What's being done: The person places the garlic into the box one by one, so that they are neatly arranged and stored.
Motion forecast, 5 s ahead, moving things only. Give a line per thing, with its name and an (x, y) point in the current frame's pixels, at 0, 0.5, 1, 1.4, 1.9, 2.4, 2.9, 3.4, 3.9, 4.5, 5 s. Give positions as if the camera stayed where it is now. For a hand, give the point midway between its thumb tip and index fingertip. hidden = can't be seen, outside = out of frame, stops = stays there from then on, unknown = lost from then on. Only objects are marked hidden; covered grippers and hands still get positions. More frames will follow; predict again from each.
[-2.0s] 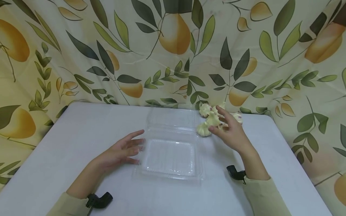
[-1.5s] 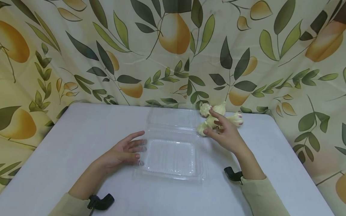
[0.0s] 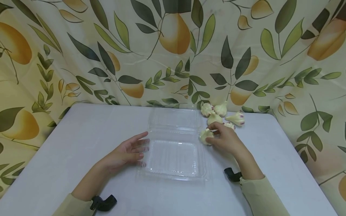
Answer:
pale garlic bulb: (206, 137) (207, 136) (209, 136) (211, 132) (212, 128) (208, 128) (206, 128) (202, 131) (201, 132) (194, 134) (193, 136)
right hand: (213, 134) (211, 135) (213, 134) (216, 131) (216, 127) (212, 128) (210, 129) (206, 131) (206, 132) (200, 135) (198, 137)

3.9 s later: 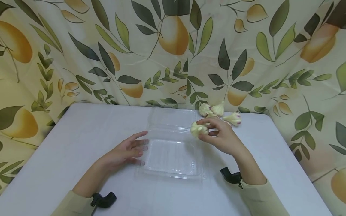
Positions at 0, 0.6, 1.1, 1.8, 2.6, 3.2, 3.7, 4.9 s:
pale garlic bulb: (199, 130) (192, 133) (191, 134) (177, 145) (175, 147) (173, 151) (169, 156) (163, 161)
right hand: (204, 130) (198, 134) (196, 136) (182, 147) (179, 148) (177, 151) (173, 156) (167, 161)

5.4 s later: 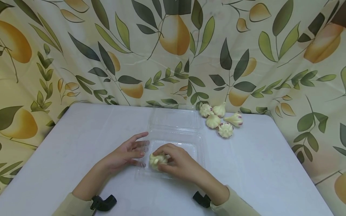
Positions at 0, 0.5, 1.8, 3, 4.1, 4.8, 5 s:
right hand: (162, 162) (162, 163) (165, 158) (187, 139) (198, 131) (202, 129) (202, 129)

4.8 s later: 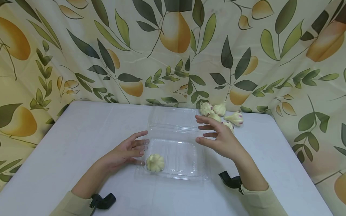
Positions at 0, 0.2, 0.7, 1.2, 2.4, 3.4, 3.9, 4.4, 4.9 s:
right hand: (202, 128) (202, 128) (205, 126) (209, 123) (217, 120) (223, 118) (225, 118) (228, 118) (231, 118)

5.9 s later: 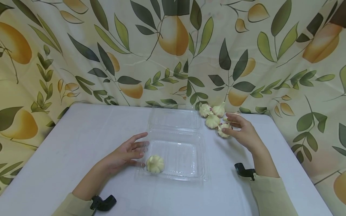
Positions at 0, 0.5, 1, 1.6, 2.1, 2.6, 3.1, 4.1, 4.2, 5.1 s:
purple-streaked garlic bulb: (224, 130) (224, 131) (224, 135) (224, 138) (224, 137) (222, 136) (222, 137) (222, 135) (222, 135) (219, 132)
right hand: (230, 121) (229, 123) (227, 127) (230, 133) (228, 129) (227, 126) (226, 129) (224, 131) (224, 130) (222, 129)

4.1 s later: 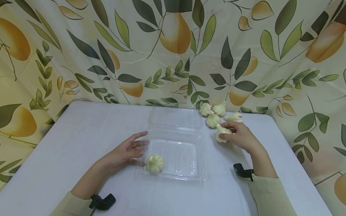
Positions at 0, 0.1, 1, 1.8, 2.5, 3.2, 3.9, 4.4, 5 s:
purple-streaked garlic bulb: (223, 135) (223, 134) (220, 132) (217, 132) (215, 133) (213, 133) (212, 132) (210, 132) (208, 132)
right hand: (225, 131) (225, 130) (222, 128) (219, 129) (216, 129) (214, 129) (213, 129) (211, 129) (208, 130)

